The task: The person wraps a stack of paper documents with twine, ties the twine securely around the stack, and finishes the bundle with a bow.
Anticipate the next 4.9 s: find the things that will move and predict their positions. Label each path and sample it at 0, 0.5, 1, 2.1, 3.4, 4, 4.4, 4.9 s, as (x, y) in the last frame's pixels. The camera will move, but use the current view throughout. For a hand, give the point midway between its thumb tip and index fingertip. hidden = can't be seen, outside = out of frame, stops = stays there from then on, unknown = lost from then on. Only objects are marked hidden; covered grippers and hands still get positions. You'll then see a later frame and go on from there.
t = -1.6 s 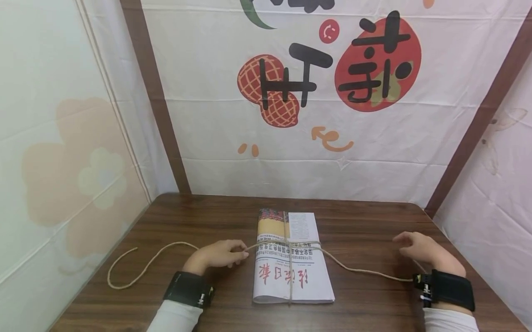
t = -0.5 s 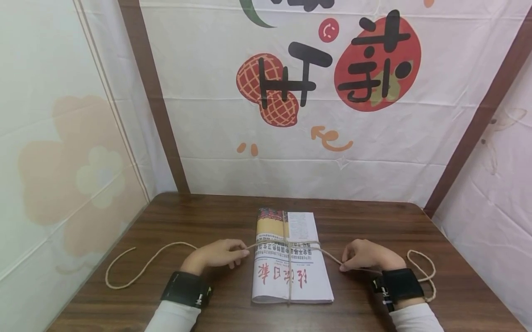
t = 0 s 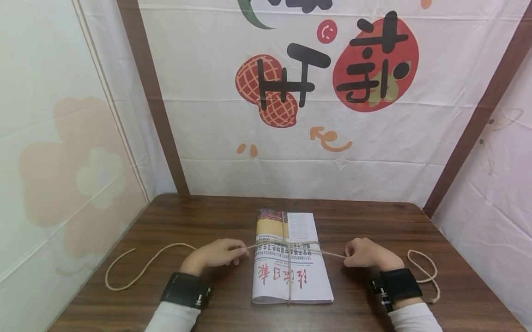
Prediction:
right hand: (339, 260) (358, 245) (358, 222) (345, 202) (279, 222) (279, 208) (285, 236) (283, 227)

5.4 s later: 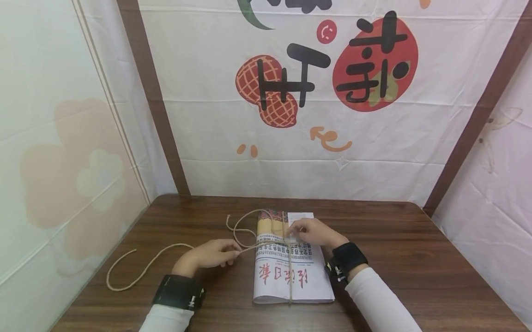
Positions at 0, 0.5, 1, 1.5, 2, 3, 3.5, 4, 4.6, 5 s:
left hand: (229, 254) (228, 254) (229, 246) (223, 247) (205, 240) unknown
right hand: (279, 232) (269, 227) (282, 232) (299, 236) (308, 239) (315, 238) (310, 237) (298, 234) (286, 233) (282, 235)

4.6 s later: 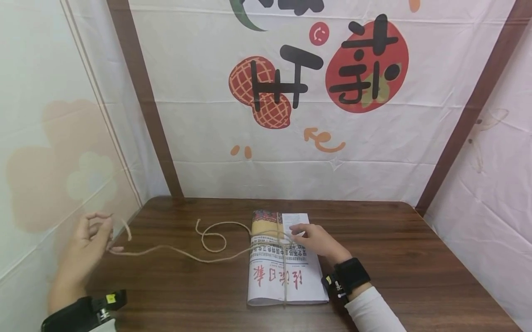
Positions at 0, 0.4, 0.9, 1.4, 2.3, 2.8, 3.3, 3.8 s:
left hand: (104, 219) (140, 211) (153, 214) (176, 203) (238, 209) (248, 223) (254, 230) (256, 231)

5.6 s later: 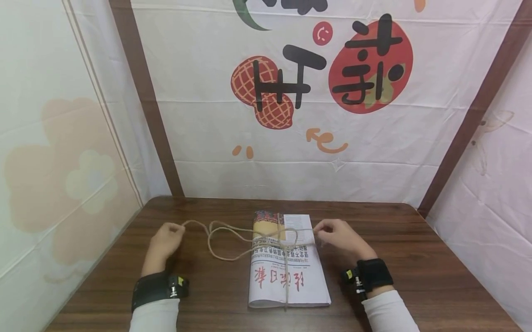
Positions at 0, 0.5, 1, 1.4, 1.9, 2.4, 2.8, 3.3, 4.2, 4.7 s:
left hand: (171, 228) (111, 225) (111, 226) (140, 208) (227, 218) (234, 234) (219, 230) (193, 230) (243, 232) (245, 244)
right hand: (306, 232) (382, 217) (395, 235) (380, 225) (313, 231) (292, 240) (313, 234) (339, 240) (298, 253) (294, 254)

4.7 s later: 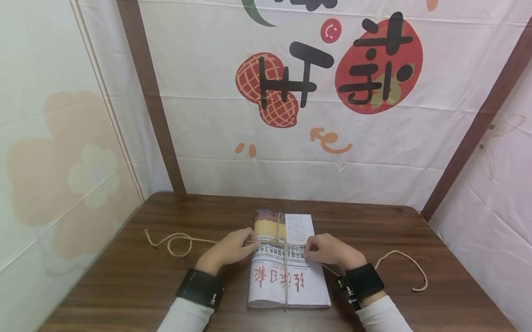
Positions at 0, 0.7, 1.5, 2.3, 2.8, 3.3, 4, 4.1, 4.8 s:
left hand: (246, 243) (241, 238) (235, 238) (225, 241) (216, 246) (236, 244) (253, 229) (253, 231) (257, 242)
right hand: (295, 254) (303, 239) (308, 240) (313, 241) (315, 242) (313, 244) stops

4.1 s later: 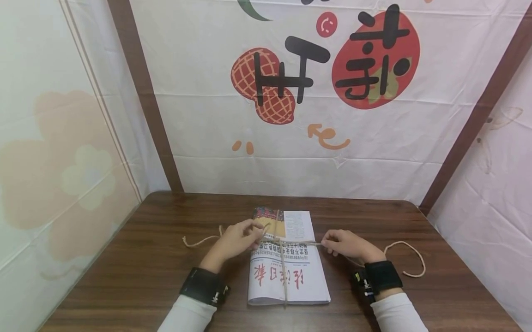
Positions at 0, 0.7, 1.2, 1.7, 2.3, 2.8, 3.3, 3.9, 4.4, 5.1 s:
left hand: (252, 230) (256, 241) (259, 249) (263, 256) (261, 251) (265, 244) (264, 231) (262, 231) (260, 232) (258, 237)
right hand: (311, 244) (312, 246) (311, 246) (312, 247) (315, 249) (315, 250) (320, 252) (331, 255) (362, 229) (357, 201)

